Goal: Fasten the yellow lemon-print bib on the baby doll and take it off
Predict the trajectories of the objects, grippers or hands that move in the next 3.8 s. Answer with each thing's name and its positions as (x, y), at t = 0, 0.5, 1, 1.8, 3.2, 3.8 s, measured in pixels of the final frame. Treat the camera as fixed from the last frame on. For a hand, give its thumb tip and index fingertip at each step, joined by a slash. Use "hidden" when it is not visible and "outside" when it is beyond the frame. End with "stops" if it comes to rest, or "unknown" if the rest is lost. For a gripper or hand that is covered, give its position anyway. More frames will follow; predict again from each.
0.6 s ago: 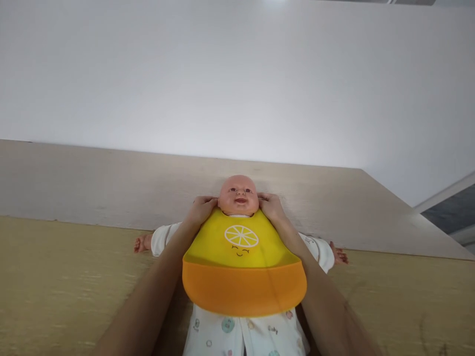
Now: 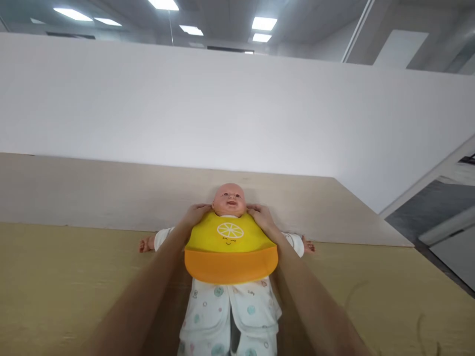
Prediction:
yellow lemon-print bib: (231, 247) (230, 242) (231, 237) (229, 244) stops
baby doll in white pajamas: (231, 282) (227, 293) stops
left hand: (213, 210)/(215, 210) (202, 221)/(206, 215) (204, 219)/(205, 219) (196, 266)/(198, 248) (181, 322)/(187, 298) (176, 322)/(193, 308)
right hand: (248, 211)/(245, 210) (257, 226)/(253, 217) (259, 220)/(254, 218) (261, 273)/(257, 249) (270, 331)/(264, 288) (274, 326)/(268, 293)

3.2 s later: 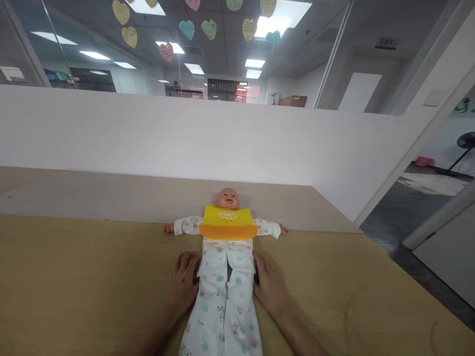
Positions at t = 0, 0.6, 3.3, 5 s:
left hand: (196, 275)/(200, 262) (194, 273)/(204, 267) (233, 283)/(230, 268) (232, 269)/(236, 260)

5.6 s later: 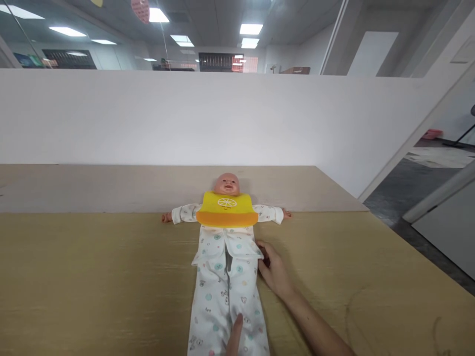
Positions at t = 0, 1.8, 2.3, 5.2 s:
yellow lemon-print bib: (227, 210) (227, 214) (229, 231) hidden
left hand: (246, 294)/(240, 271) (213, 184)/(213, 187) (216, 195)/(220, 193) unknown
right hand: (261, 261)/(254, 246) (247, 186)/(242, 189) (249, 195)/(242, 195) unknown

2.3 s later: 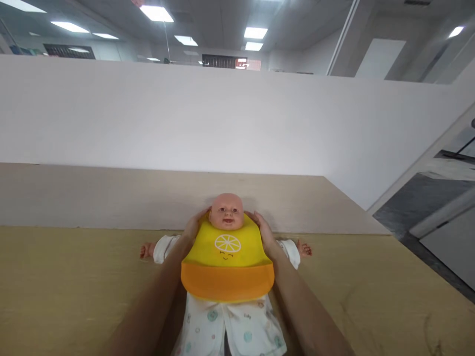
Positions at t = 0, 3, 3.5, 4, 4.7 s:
yellow lemon-print bib: (227, 261) hidden outside outside outside
baby doll in white pajamas: (227, 287) hidden outside outside outside

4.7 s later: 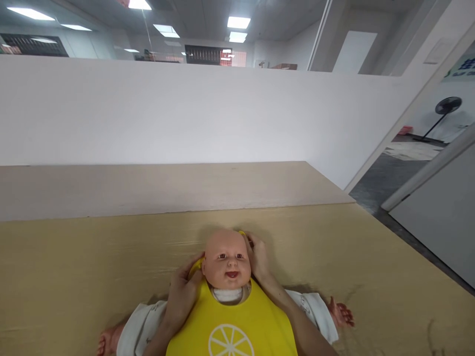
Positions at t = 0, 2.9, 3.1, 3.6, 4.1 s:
yellow lemon-print bib: (231, 328) hidden (309, 223) (316, 247) (317, 248)
baby doll in white pajamas: (229, 299) hidden hidden (229, 314) (229, 314)

